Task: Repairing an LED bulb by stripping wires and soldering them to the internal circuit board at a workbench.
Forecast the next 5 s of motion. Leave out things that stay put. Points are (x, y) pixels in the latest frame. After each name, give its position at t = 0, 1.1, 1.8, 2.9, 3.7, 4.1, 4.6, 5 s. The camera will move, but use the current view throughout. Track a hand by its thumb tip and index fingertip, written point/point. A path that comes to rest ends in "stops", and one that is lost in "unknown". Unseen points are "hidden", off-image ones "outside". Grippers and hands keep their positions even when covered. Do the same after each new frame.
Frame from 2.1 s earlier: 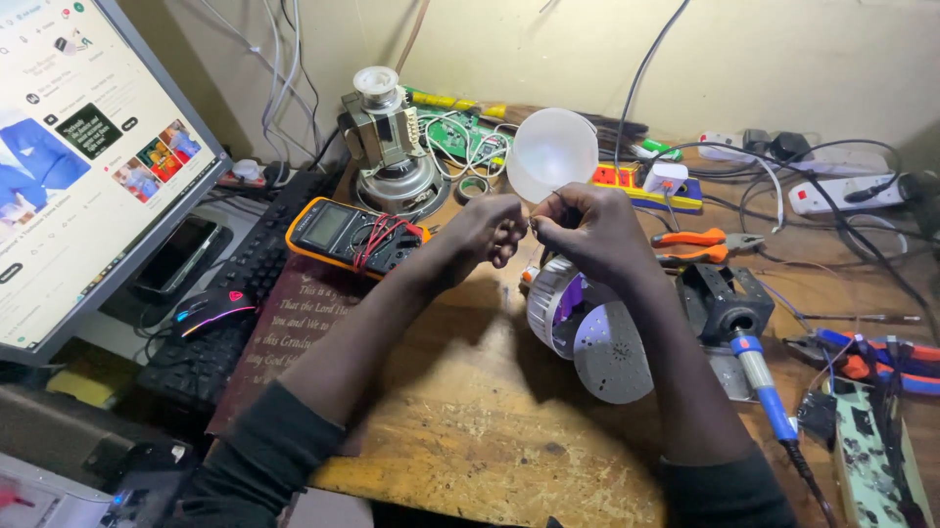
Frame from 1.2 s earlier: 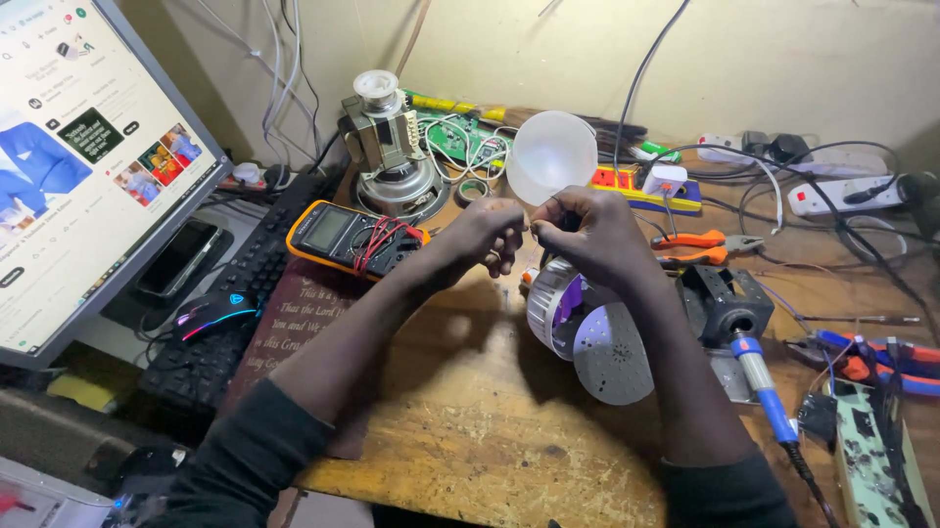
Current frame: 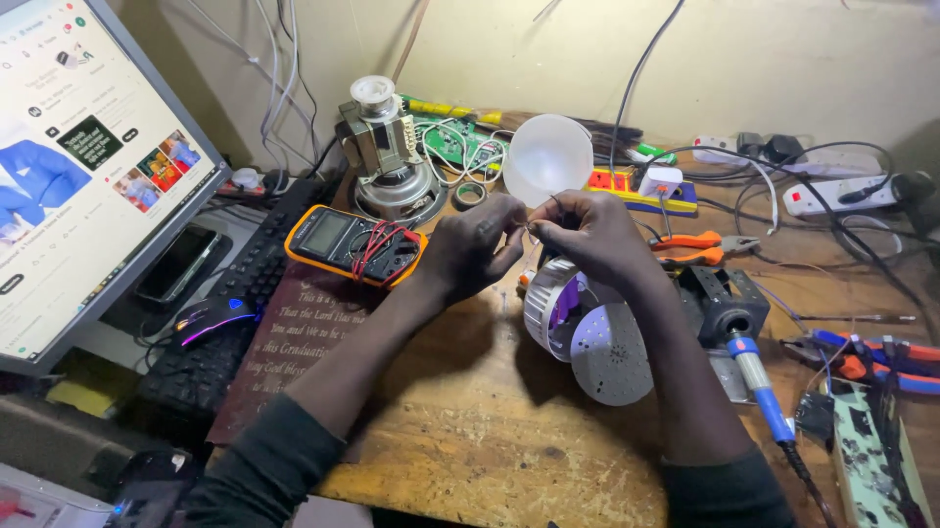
thin black wire: (540, 210) (547, 202) (547, 192) (548, 199) (587, 185) (584, 188) (582, 192) (590, 183)
left hand: (518, 229)/(517, 221) (544, 215)/(532, 214) (522, 216)/(518, 214) (542, 202)/(544, 193) (568, 185)/(574, 177) (576, 192)/(581, 183) (572, 186)/(568, 189) (577, 201)/(569, 200)
right hand: (537, 231)/(534, 228) (545, 208)/(543, 196) (550, 203)/(547, 185) (553, 204)/(548, 196) (581, 192)/(580, 183) (580, 195)/(580, 193) (583, 200)/(579, 200) (597, 203)/(580, 209)

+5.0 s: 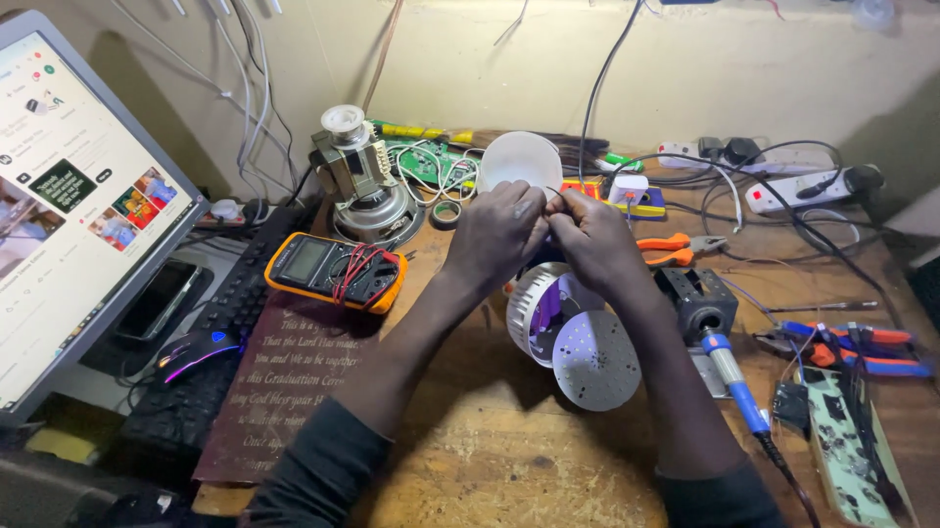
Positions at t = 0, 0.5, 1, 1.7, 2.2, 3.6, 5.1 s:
blue soldering iron: (731, 377) (731, 377) (731, 377) (731, 377) (731, 377) (731, 377) (849, 429)
thin black wire: (554, 197) (561, 200) (575, 188) (583, 190) (589, 184) (614, 185) (681, 264)
left hand: (542, 215)/(535, 214) (550, 209)/(547, 224) (553, 198)/(567, 180) (582, 203)/(569, 211) (599, 199)/(598, 213) (603, 186)/(607, 188) (651, 292)/(674, 279)
right hand: (563, 215)/(547, 222) (565, 205)/(552, 219) (584, 201)/(564, 206) (588, 204)/(580, 223) (581, 198)/(580, 219) (616, 215)/(616, 193) (839, 411)/(830, 401)

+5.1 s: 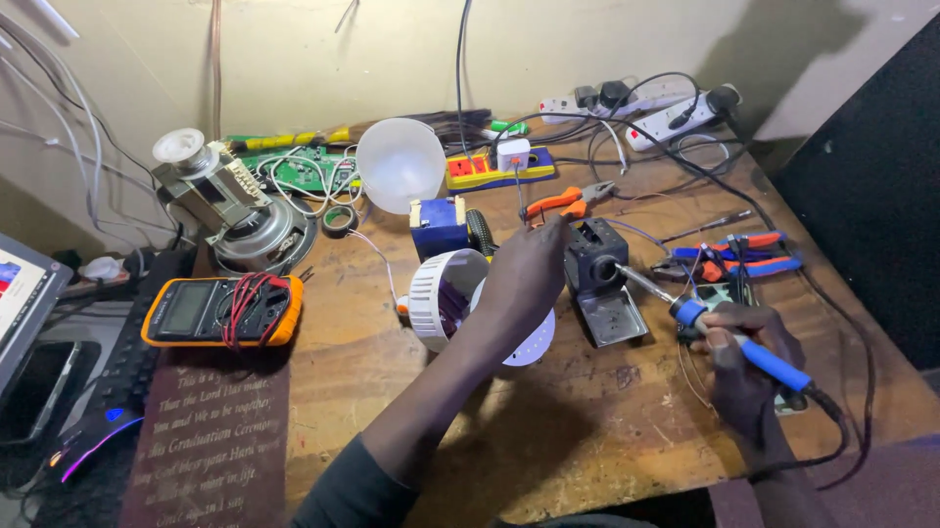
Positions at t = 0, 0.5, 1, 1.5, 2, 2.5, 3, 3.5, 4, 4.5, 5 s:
blue soldering iron: (730, 339) (625, 318) stops
orange-handled pliers: (570, 204) (570, 204) (555, 209) (568, 184) (582, 94) (508, 143) (512, 157) (561, 173) (520, 180) stops
thin black wire: (564, 220) (517, 177) (513, 148) (481, 123) (481, 121) (417, 110) (427, 106) (434, 109) (474, 116) (496, 130) (495, 136)
left hand: (543, 254)/(562, 236) (546, 220)/(549, 197) (510, 155)/(508, 153) (470, 137)/(489, 138) (492, 136)/(501, 120) (424, 121)/(443, 107) (436, 121)/(453, 107) (435, 122)/(430, 111) (465, 126)/(470, 117) (500, 139)/(499, 129) (488, 139)/(491, 134)
right hand: (720, 324)/(714, 317) (648, 320)/(619, 280) (568, 216)/(544, 186) (571, 198)/(572, 173) (602, 92)/(635, 102) (516, 186)/(548, 154) (511, 217)/(543, 124) (555, 218)/(549, 211) (521, 219)/(516, 214) (505, 213)/(497, 200) (503, 214)/(499, 209)

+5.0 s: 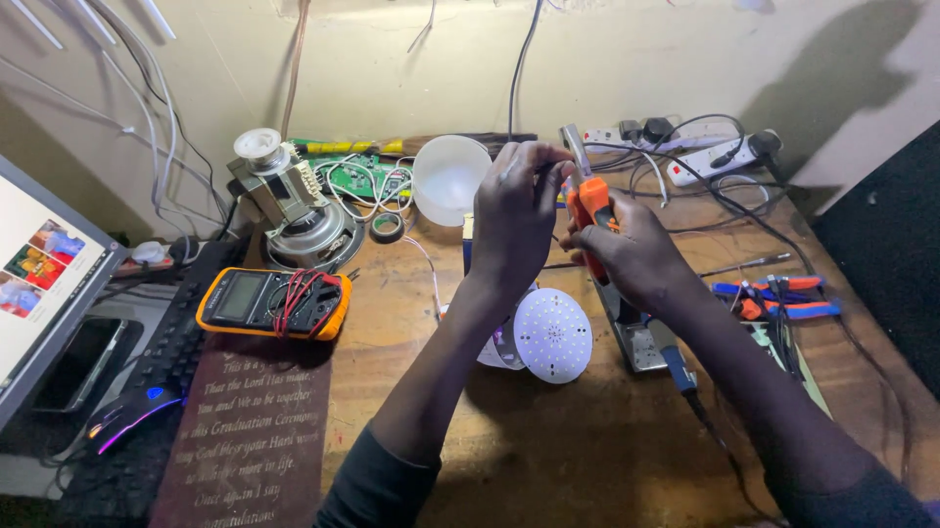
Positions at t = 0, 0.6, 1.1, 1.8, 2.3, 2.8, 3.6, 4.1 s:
blue soldering iron: (671, 352) (671, 352) (671, 352) (672, 356) (759, 373) (713, 367) (704, 374) (710, 376)
orange-handled pliers: (590, 198) (618, 191) (660, 232) (667, 255) stops
thin black wire: (570, 161) (559, 179) (576, 178) (642, 255) (622, 279) (615, 276) stops
left hand: (563, 163)/(566, 159) (557, 171)/(561, 171) (566, 183)/(572, 171) (642, 262)/(641, 249) (608, 283)/(615, 281) (619, 288)/(606, 278) stops
right hand: (569, 235)/(564, 230) (594, 225)/(598, 232) (652, 252)/(669, 232) (671, 347)/(649, 309) (729, 362)/(752, 351) (686, 356)/(710, 343) (681, 360)/(697, 354) (685, 361)/(703, 355)

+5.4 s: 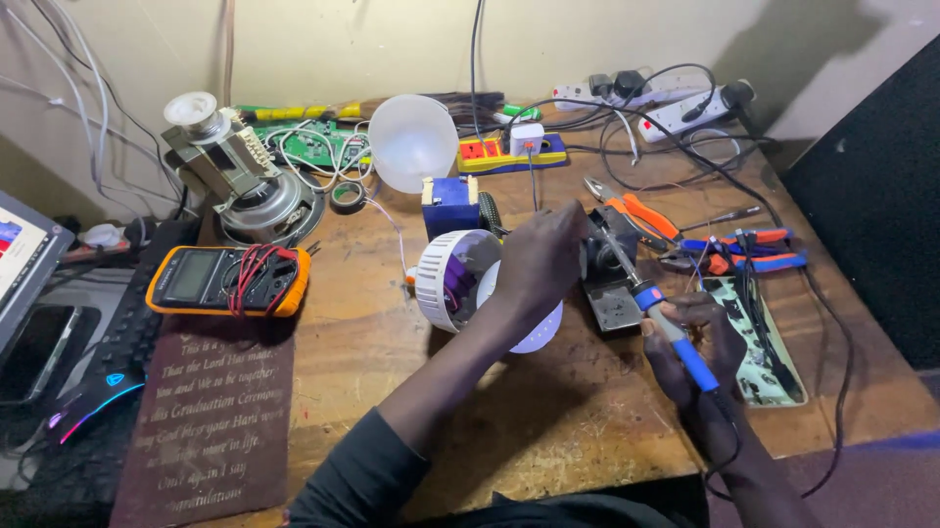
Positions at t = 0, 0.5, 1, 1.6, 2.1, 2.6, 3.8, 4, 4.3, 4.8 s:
blue soldering iron: (671, 331) (655, 334) (732, 308) (635, 308) (627, 303) stops
thin black wire: (589, 224) (592, 221) (586, 215) (588, 215) (571, 192) (563, 185) (552, 162) (548, 158) (534, 137) (473, 127)
left hand: (573, 238)/(577, 234) (579, 239)/(582, 240) (563, 229)/(568, 232) (580, 223)/(583, 188) (562, 196)/(573, 173) (556, 187)/(558, 181) (547, 167)/(548, 168) (535, 166)/(541, 167) (529, 143)/(533, 141) (471, 125)/(473, 121)
right hand: (643, 324)/(666, 313) (628, 324)/(645, 316) (711, 290)/(724, 288) (654, 296)/(626, 266) (580, 192)/(576, 190) (576, 180)/(573, 183) (563, 167)/(560, 168) (576, 157)/(577, 159) (570, 182)/(569, 212) (475, 141)/(475, 129)

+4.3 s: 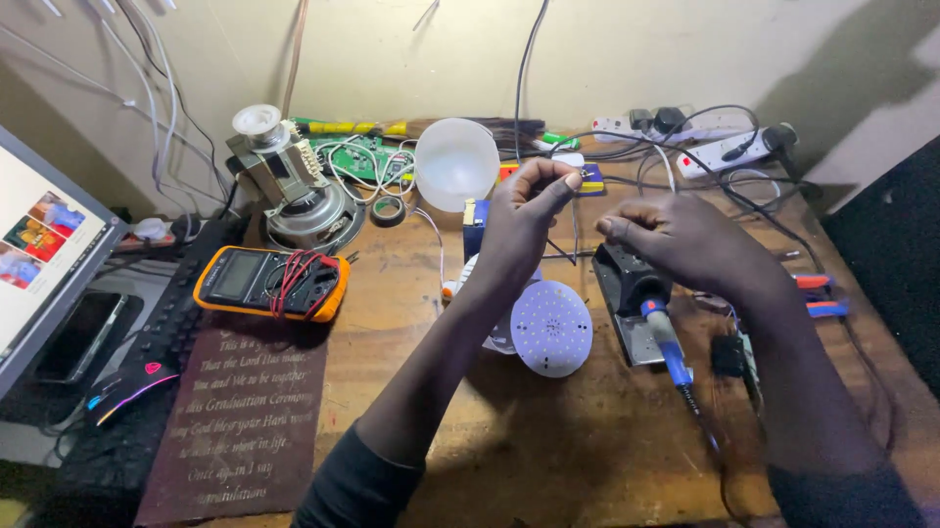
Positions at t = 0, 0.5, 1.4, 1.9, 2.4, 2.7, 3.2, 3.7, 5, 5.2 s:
thin black wire: (582, 175) (523, 161) (458, 155) (457, 172) (452, 190) (448, 203) (446, 203) (445, 204) stops
left hand: (577, 180)/(579, 178) (521, 159)/(523, 156) (407, 220)/(413, 226) (444, 208)/(440, 199) (451, 213)/(426, 203) (449, 212)/(425, 199) (447, 212)/(443, 200) (447, 210)/(442, 201) (428, 208)/(433, 205) (428, 207)/(433, 205)
right hand: (614, 220)/(609, 248) (524, 175)/(523, 163) (444, 178)/(446, 166) (452, 191)/(449, 169) (453, 198)/(446, 189) (453, 200)/(446, 197) (453, 200)/(446, 198) (453, 204)/(447, 202) (450, 202)/(437, 190) (451, 203)/(438, 193)

